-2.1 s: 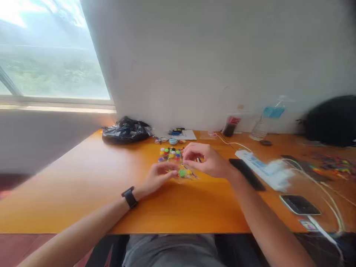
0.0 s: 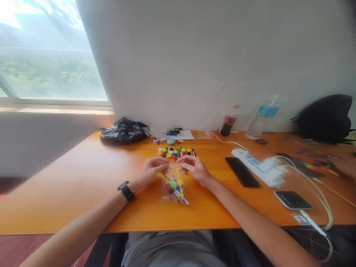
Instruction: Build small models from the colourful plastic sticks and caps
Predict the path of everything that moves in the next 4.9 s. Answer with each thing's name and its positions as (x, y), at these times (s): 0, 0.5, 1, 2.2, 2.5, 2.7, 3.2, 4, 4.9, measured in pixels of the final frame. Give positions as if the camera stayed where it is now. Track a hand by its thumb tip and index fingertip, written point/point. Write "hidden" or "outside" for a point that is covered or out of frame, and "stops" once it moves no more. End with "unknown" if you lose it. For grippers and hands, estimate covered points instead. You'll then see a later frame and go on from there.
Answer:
clear bag filled with colourful pieces: (174, 187) (172, 185) (176, 182) (173, 190) (178, 188) (182, 186) (190, 147) (198, 134) (198, 134)
empty clear plastic bag: hidden hidden hidden hidden hidden hidden hidden (207, 136) (180, 162)
left hand: (169, 165)/(170, 163) (170, 166)/(168, 162) (170, 166)/(171, 164) (173, 170)/(167, 175) (174, 170)/(168, 174) (173, 169)/(171, 172) (172, 167)/(169, 175) (173, 169)/(170, 177) (170, 163)/(171, 160)
right hand: (180, 164)/(178, 163) (179, 161)/(177, 162) (181, 163)/(176, 162) (177, 170)/(177, 175) (184, 169)/(182, 172) (187, 168)/(183, 170) (198, 139)/(199, 138) (207, 145)/(204, 143) (194, 152)/(197, 144)

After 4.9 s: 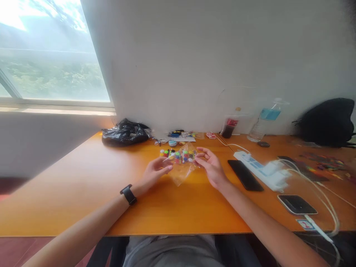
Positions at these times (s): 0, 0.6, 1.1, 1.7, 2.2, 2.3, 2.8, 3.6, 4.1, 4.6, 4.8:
empty clear plastic bag: (182, 165) (183, 168) (185, 161) (180, 161) (179, 186) (180, 184) (178, 182) (140, 196) (125, 168) stops
left hand: (173, 166)/(173, 163) (171, 167)/(169, 159) (172, 167)/(170, 160) (174, 168)/(170, 167) (177, 172)/(174, 173) (179, 177)/(176, 177) (176, 169)/(171, 179) (138, 185)/(130, 185) (151, 170)/(155, 163) (160, 161)/(162, 161) (161, 160)/(163, 158)
right hand: (197, 154)/(199, 147) (193, 167)/(198, 166) (191, 165)/(194, 165) (183, 173)/(183, 179) (183, 176)/(184, 180) (184, 173)/(186, 177) (189, 165)/(191, 168) (183, 183)/(189, 183) (179, 186)/(183, 183) (169, 175)/(165, 169) (168, 175)/(165, 167)

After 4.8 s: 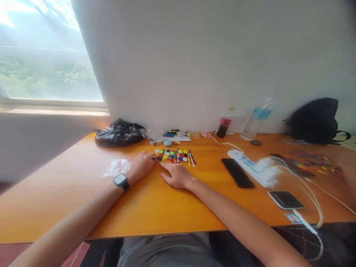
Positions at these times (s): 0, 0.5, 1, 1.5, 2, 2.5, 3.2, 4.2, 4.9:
lime green plastic stick: (164, 156) (164, 156) (164, 156) (164, 156) (164, 156) (163, 157) (163, 165) (163, 181) (173, 183)
lime green plastic cap: (161, 151) (161, 151) (161, 151) (161, 151) (161, 151) (161, 151) (160, 151) (158, 140) (170, 172)
left hand: (156, 160)/(158, 158) (158, 162)/(162, 160) (157, 162)/(162, 159) (158, 164)/(161, 166) (157, 163)/(162, 160) (158, 152)/(159, 150) (161, 152)/(159, 154) (160, 140)/(160, 139) (173, 171)/(171, 168)
right hand: (163, 175)/(160, 167) (165, 174)/(163, 168) (163, 173)/(165, 169) (162, 172)/(162, 164) (163, 172)/(162, 167) (162, 173)/(161, 165) (163, 180)/(168, 180) (165, 177)/(167, 180) (176, 181)/(176, 183)

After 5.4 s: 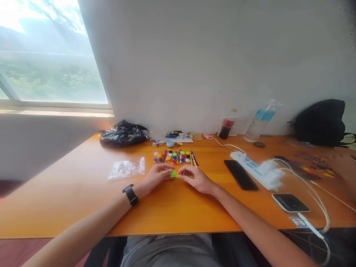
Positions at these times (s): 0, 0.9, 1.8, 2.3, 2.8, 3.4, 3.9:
lime green plastic stick: (179, 177) (174, 180) (174, 178) (173, 176) (174, 177) (178, 172) (176, 169)
left hand: (176, 171)/(175, 170) (179, 173)/(177, 176) (180, 182)/(181, 178) (176, 177)/(177, 174) (178, 177)/(177, 173) (177, 173)/(175, 170) (175, 168)/(173, 166)
right hand: (180, 176)/(179, 176) (179, 177)/(179, 175) (178, 179)/(181, 182) (181, 176)/(181, 179) (180, 176)/(181, 179) (188, 167)/(183, 156) (197, 155)/(203, 180)

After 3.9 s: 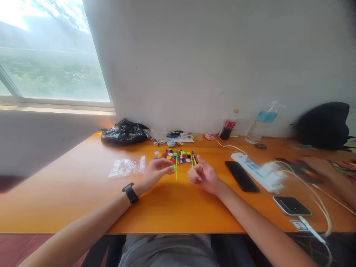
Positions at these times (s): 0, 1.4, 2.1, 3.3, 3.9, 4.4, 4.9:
lime green plastic stick: (177, 169) (173, 172) (177, 175) (178, 172) (176, 178) stops
lime green plastic cap: (176, 168) (173, 171) (177, 174) (180, 172) (176, 178) stops
left hand: (176, 168)/(174, 166) (171, 173)/(172, 167) (175, 175)/(178, 171) (171, 174)/(172, 175) (176, 178)/(175, 180) (176, 179)/(175, 181) (172, 172)/(175, 169)
right hand: (198, 156)/(203, 181) (199, 153)/(195, 170) (193, 160)/(188, 167) (179, 175)/(180, 175) (178, 177)/(178, 178) (179, 178)/(181, 180) (187, 163)/(185, 169)

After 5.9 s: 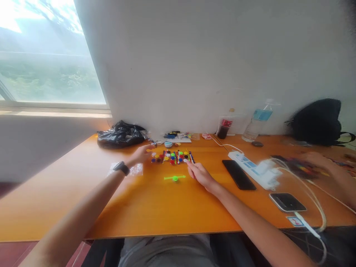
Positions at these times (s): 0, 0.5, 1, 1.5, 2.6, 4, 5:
white plastic cap: (154, 154) (151, 150) hidden hidden hidden (173, 162) (175, 168)
left hand: (155, 153)/(155, 149) (152, 151)/(153, 151) (165, 154)/(168, 155) (164, 153)/(164, 158) (163, 156)/(162, 157) (174, 165)/(180, 161) (179, 173)/(180, 171)
right hand: (187, 160)/(194, 178) (186, 160)/(192, 179) (185, 161)/(190, 179) (186, 161)/(191, 179) (185, 161)/(190, 179) (187, 160)/(182, 165) (182, 169)/(179, 168)

